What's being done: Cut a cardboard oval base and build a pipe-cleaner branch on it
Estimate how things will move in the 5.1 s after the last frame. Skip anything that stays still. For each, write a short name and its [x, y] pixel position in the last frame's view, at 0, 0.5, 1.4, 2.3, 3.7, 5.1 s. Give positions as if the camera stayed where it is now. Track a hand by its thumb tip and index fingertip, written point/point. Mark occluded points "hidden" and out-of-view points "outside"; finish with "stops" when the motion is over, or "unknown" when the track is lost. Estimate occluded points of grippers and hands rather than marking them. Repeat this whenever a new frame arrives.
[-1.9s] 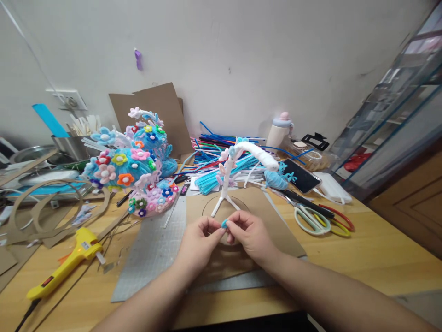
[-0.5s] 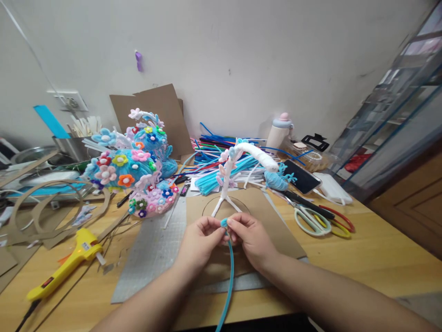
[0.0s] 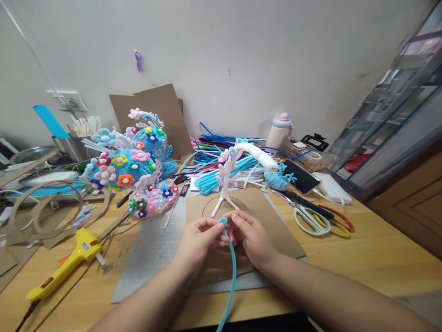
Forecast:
light blue pipe cleaner: [231, 245] [230, 247] [221, 227] [218, 226] [230, 240] [232, 217]
left hand: [228, 223]/[224, 228] [230, 224]/[225, 231] [219, 218]/[215, 223] [212, 214]/[209, 219] [221, 218]/[216, 224] [227, 224]/[223, 230]
right hand: [231, 215]/[226, 222] [237, 208]/[234, 215] [232, 237]/[226, 229] [234, 239]/[245, 256] [262, 187]/[265, 200] [225, 220]/[229, 227]

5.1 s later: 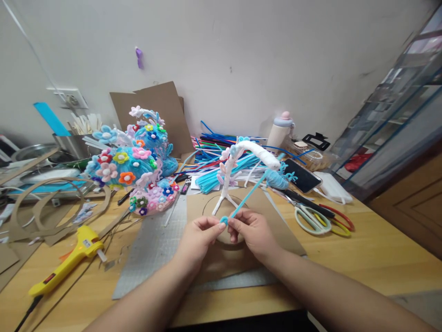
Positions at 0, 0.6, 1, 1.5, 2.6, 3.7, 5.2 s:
light blue pipe cleaner: [233, 215] [227, 223] [227, 228] [230, 223] [229, 223] [230, 227] [226, 241]
left hand: [227, 223]/[224, 228] [228, 240]/[222, 245] [227, 243]/[223, 250] [229, 235]/[221, 239] [228, 233]/[221, 237] [233, 235]/[223, 239] [225, 230]/[226, 235]
right hand: [226, 218]/[229, 225] [225, 236]/[232, 244] [225, 240]/[234, 247] [227, 229]/[233, 236] [230, 221]/[233, 226] [231, 229]/[232, 229] [225, 245]/[233, 249]

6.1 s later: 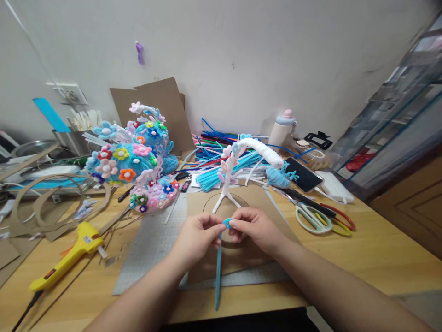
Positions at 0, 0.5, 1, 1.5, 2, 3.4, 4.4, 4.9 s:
light blue pipe cleaner: [226, 224] [228, 234] [230, 228] [226, 216] [227, 220] [223, 218] [224, 236] [223, 238]
left hand: [229, 225]/[226, 228] [231, 223]/[224, 226] [223, 216]/[222, 221] [224, 217]/[222, 223] [228, 222]/[223, 228] [224, 219]/[220, 225] [225, 239]/[219, 244] [222, 226]/[230, 224]
right hand: [228, 221]/[232, 229] [226, 223]/[232, 233] [225, 231]/[225, 229] [229, 217]/[230, 222] [229, 216]/[232, 221] [224, 226]/[222, 230] [221, 240]/[228, 244] [221, 239]/[231, 245]

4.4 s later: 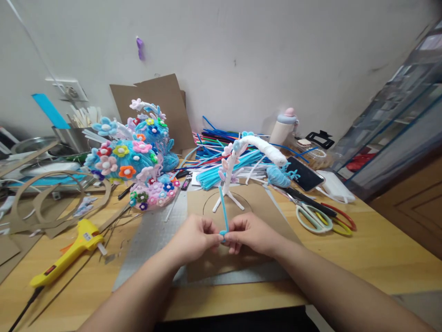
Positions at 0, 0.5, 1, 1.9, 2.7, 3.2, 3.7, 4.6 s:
light blue pipe cleaner: [224, 234] [224, 237] [227, 226] [226, 222] [223, 215] [226, 217] [226, 223] [227, 217]
left hand: [225, 237]/[219, 242] [222, 225]/[231, 223] [222, 224]/[223, 229] [232, 223]/[225, 226] [221, 216]/[224, 219] [230, 219]/[227, 223] [226, 226]/[225, 232] [228, 222]/[224, 222]
right hand: [221, 238]/[228, 243] [222, 237]/[231, 243] [227, 229]/[232, 231] [227, 221]/[230, 229] [233, 229]/[230, 227] [232, 216]/[232, 218] [229, 221]/[231, 223] [229, 218]/[231, 224]

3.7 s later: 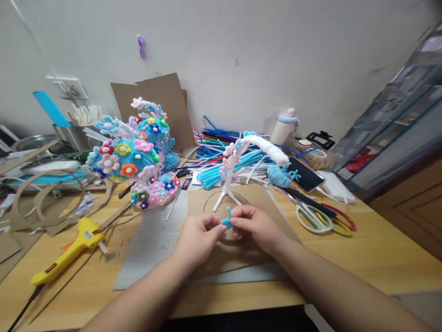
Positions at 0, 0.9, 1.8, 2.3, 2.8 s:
left hand: [227, 225]/[226, 231] [229, 221]/[225, 221] [236, 229]/[227, 228] [230, 221]/[229, 216] [225, 218]/[229, 218]
right hand: [230, 220]/[232, 223] [230, 217]/[232, 223] [228, 222]/[233, 229] [227, 227]/[233, 234] [228, 225]/[233, 234]

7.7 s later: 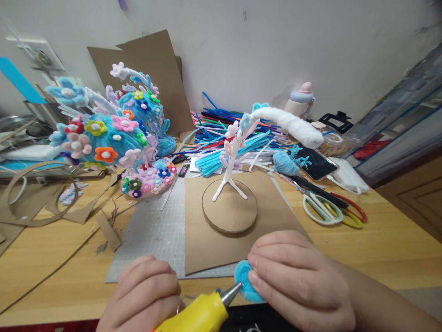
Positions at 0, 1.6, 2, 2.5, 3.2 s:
light blue pipe cleaner: [248, 281] [237, 276] [230, 273] [242, 307] [246, 306]
yellow hot glue gun: hidden [96, 235] [81, 247] stops
right hand: [264, 293]/[254, 291] [254, 285]/[244, 282] [235, 278]/[232, 276] [249, 310]/[247, 303] [242, 297]/[245, 302]

